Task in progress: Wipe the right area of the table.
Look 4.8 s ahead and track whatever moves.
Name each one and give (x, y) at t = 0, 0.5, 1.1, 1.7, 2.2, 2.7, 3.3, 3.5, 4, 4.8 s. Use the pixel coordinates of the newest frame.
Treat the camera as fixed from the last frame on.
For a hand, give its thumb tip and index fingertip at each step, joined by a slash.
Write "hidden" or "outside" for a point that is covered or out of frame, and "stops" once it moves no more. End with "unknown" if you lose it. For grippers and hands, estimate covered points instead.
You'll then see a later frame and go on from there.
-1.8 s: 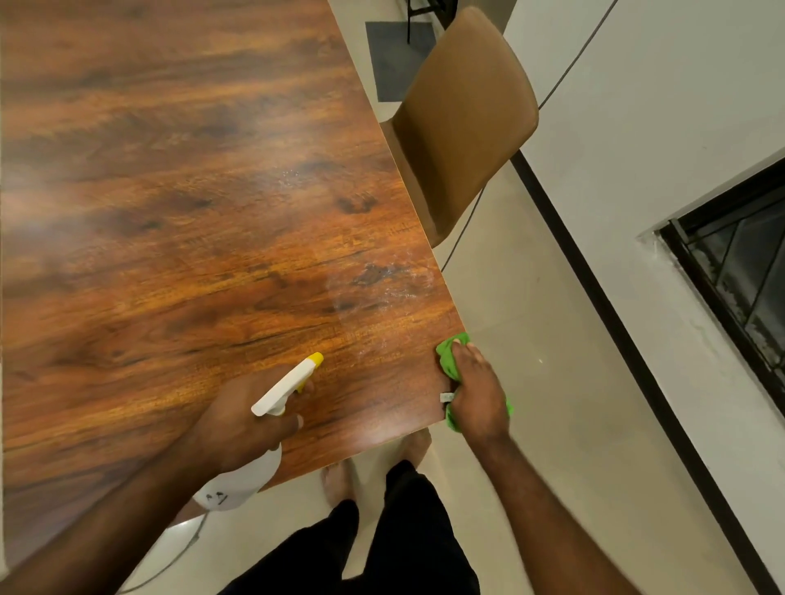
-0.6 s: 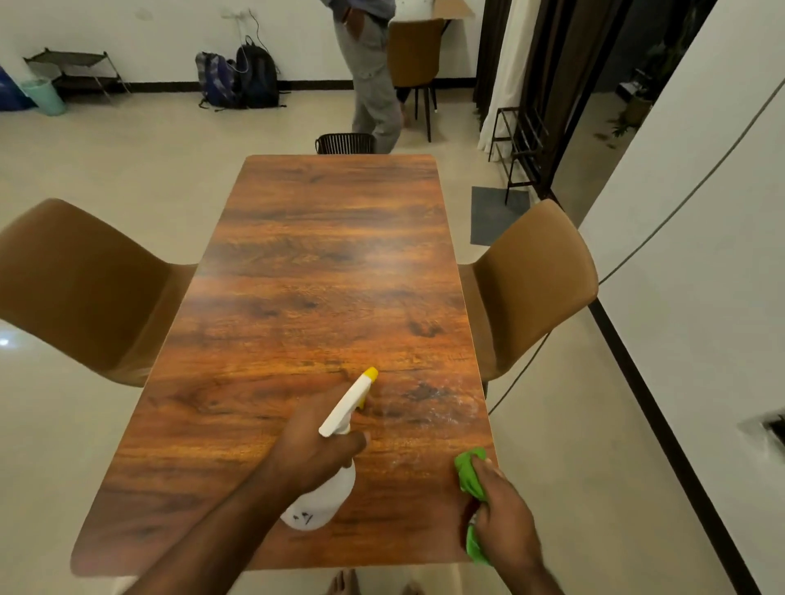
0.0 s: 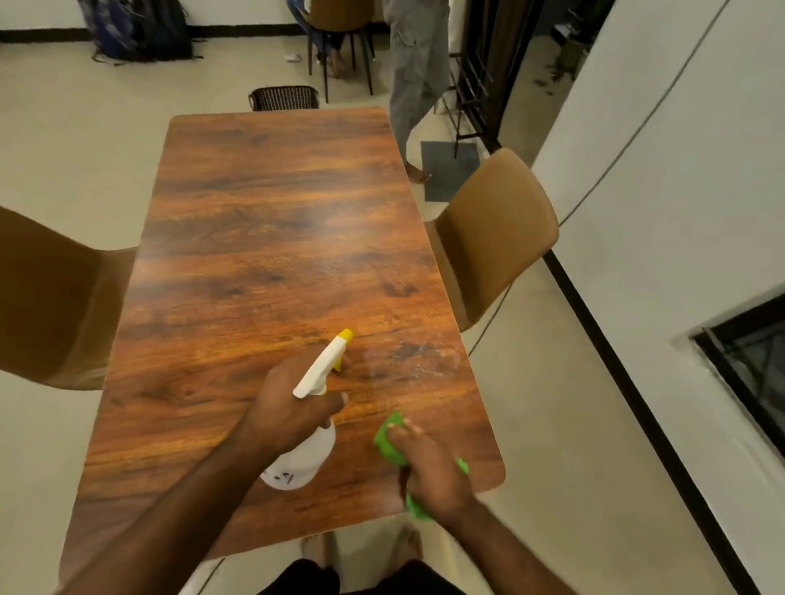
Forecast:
white spray bottle with yellow nozzle: (309, 415) (289, 424) (290, 425) (322, 413) (347, 403) (336, 397) (301, 398) (293, 398) (291, 396) (331, 376)
green cleaning cloth: (408, 456) (375, 464) (366, 448) (426, 436) (474, 427) (426, 439) (371, 439) (370, 411) (386, 405) (416, 424)
left hand: (343, 397)/(343, 373) (325, 414)/(329, 394) (325, 413)/(319, 406) unknown
right hand: (411, 456)/(389, 427) (379, 475)/(366, 432) (372, 459)/(355, 417) unknown

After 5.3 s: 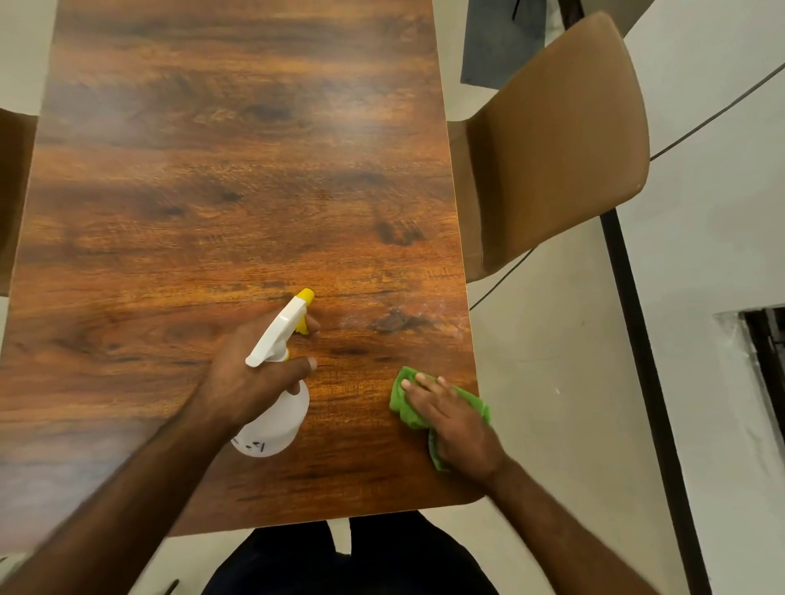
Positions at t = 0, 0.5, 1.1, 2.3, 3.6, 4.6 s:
white spray bottle with yellow nozzle: (275, 380) (290, 365) (283, 376) (209, 387) (191, 373) (247, 347)
green cleaning cloth: (428, 411) (452, 404) (455, 364) (368, 363) (378, 329) (427, 306)
left hand: (315, 358)/(315, 331) (331, 346)/(330, 320) (325, 357)/(327, 328) (254, 370)/(260, 346) (235, 355)/(240, 331) (292, 334)/(300, 312)
right hand: (441, 426)/(408, 382) (456, 423)/(446, 366) (458, 379)/(461, 325) (365, 371)/(367, 325) (379, 342)/(373, 292) (422, 314)/(431, 269)

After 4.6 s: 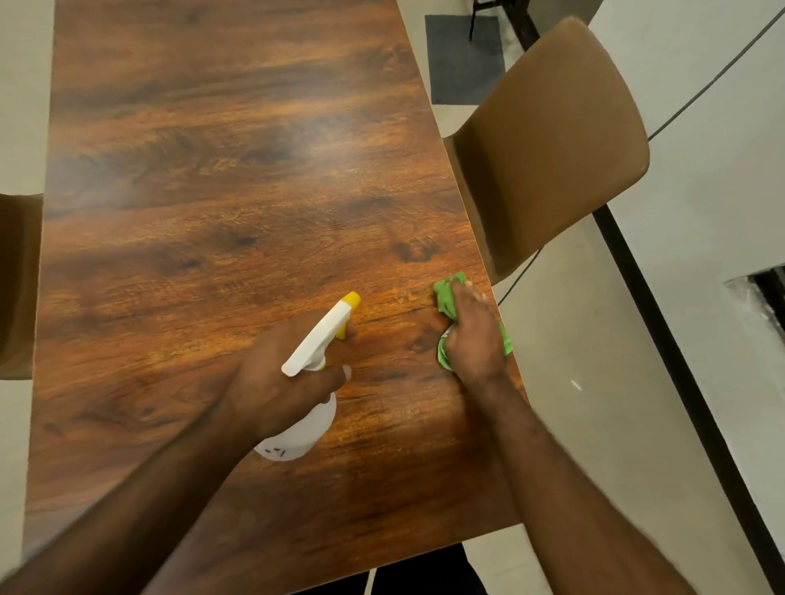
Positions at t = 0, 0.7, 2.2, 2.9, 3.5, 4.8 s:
white spray bottle with yellow nozzle: (307, 385) (337, 412) outside (535, 487) (502, 370) (574, 526)
green cleaning cloth: (460, 317) (472, 290) (696, 517) (620, 380) (611, 323) (560, 356)
left hand: (348, 365)/(354, 341) (379, 388)/(381, 358) outside (549, 440)/(551, 422) (516, 335)/(510, 315) (567, 489)/(566, 464)
right hand: (456, 326)/(458, 280) (475, 299)/(461, 256) (692, 511)/(681, 455) (613, 371)/(600, 330) (602, 313)/(590, 279) (551, 351)/(532, 320)

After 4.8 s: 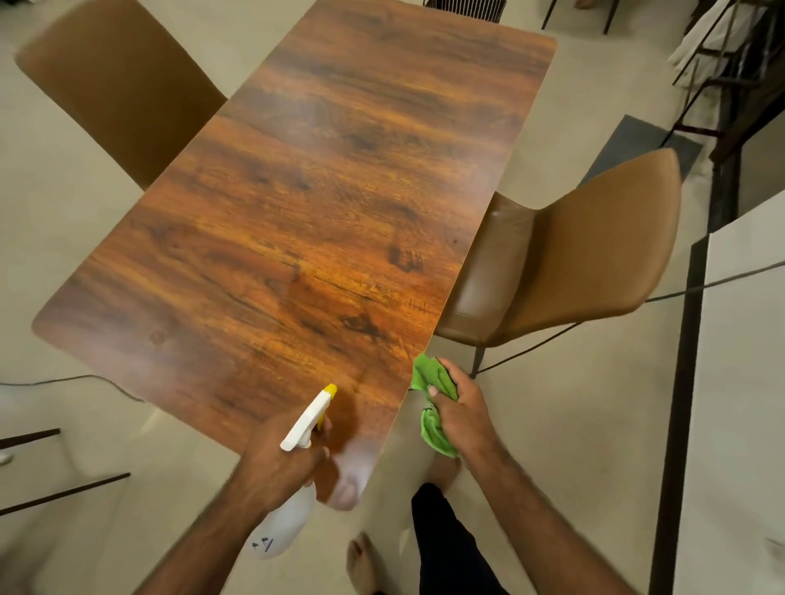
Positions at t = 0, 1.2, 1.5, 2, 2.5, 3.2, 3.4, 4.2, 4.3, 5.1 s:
white spray bottle with yellow nozzle: (294, 474) (234, 581) (270, 521) (311, 426) (342, 365) (380, 291) (388, 265) (408, 221) (410, 215) (415, 195)
green cleaning cloth: (434, 401) (337, 499) (373, 411) (412, 349) (416, 343) (423, 314) (437, 277) (471, 213) (462, 221) (460, 222)
left hand: (319, 456)/(328, 435) (272, 550)/(276, 525) (300, 497)/(310, 470) (341, 405)/(346, 382) (375, 347)/(378, 324) (401, 275)/(388, 265) (407, 256)/(406, 247) (431, 209)/(428, 193) (432, 204)/(431, 186) (433, 184)/(433, 166)
right hand: (430, 391)/(434, 359) (347, 515)/(307, 483) (377, 426)/(354, 382) (409, 370)/(395, 319) (409, 361)/(402, 310) (414, 342)/(401, 296) (430, 293)/(422, 259) (476, 221)/(468, 186) (457, 236)/(454, 198) (460, 236)/(447, 203)

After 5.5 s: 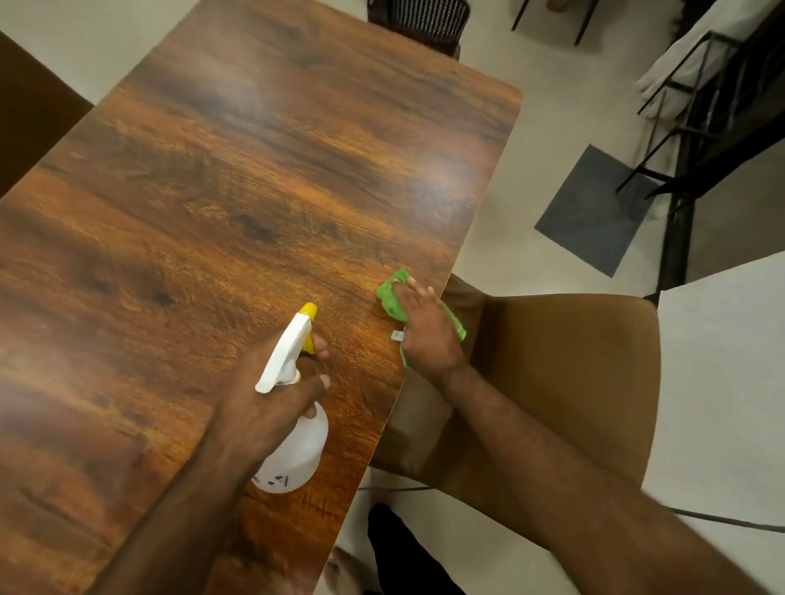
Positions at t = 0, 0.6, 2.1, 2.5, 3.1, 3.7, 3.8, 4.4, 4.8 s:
white spray bottle with yellow nozzle: (291, 407) (320, 345) (417, 200) (437, 163) (453, 146) (465, 134) (464, 136) (465, 147) (451, 162)
green cleaning cloth: (411, 312) (397, 339) (460, 194) (465, 175) (492, 125) (507, 116) (507, 117) (502, 134) (497, 146)
left hand: (326, 379)/(327, 351) (359, 320)/(358, 294) (450, 187)/(445, 173) (467, 153)/(461, 142) (479, 142)/(479, 127) (489, 132)/(494, 115) (490, 133)/(494, 115) (494, 142)/(493, 121) (478, 153)/(482, 133)
right hand: (407, 326)/(400, 278) (391, 351)/(386, 306) (467, 208)/(463, 166) (473, 194)/(468, 150) (492, 135)/(500, 104) (505, 120)/(540, 96) (499, 121)/(539, 98) (494, 137)/(533, 115) (494, 148)/(528, 128)

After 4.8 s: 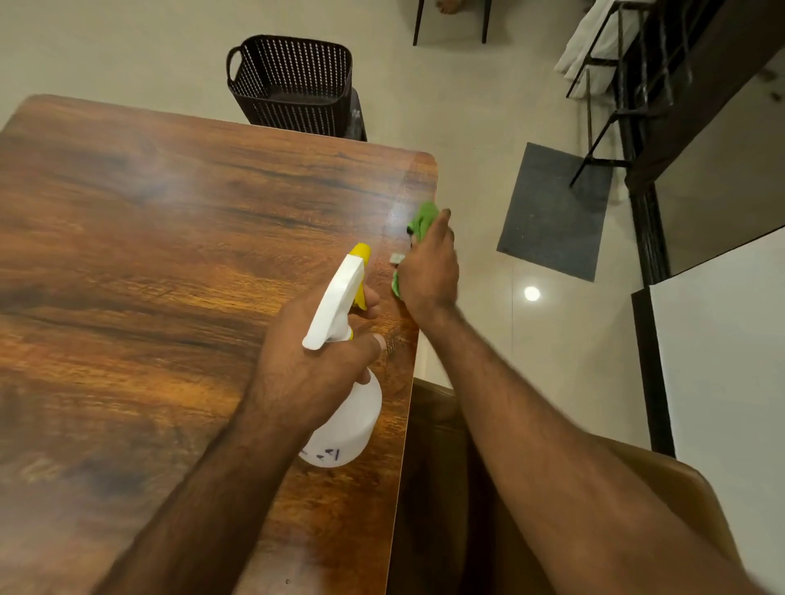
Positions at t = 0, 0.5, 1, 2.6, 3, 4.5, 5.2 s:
white spray bottle with yellow nozzle: (340, 364) (321, 449) (299, 564) hidden outside hidden hidden
green cleaning cloth: (418, 239) (412, 268) (408, 306) (373, 545) outside outside outside
left hand: (379, 334)/(376, 303) (368, 407)/(364, 373) (352, 508)/(344, 464) unknown
right hand: (416, 244)/(451, 209) (416, 273)/(448, 236) (409, 314)/(444, 270) (373, 537)/(410, 487) outside outside outside

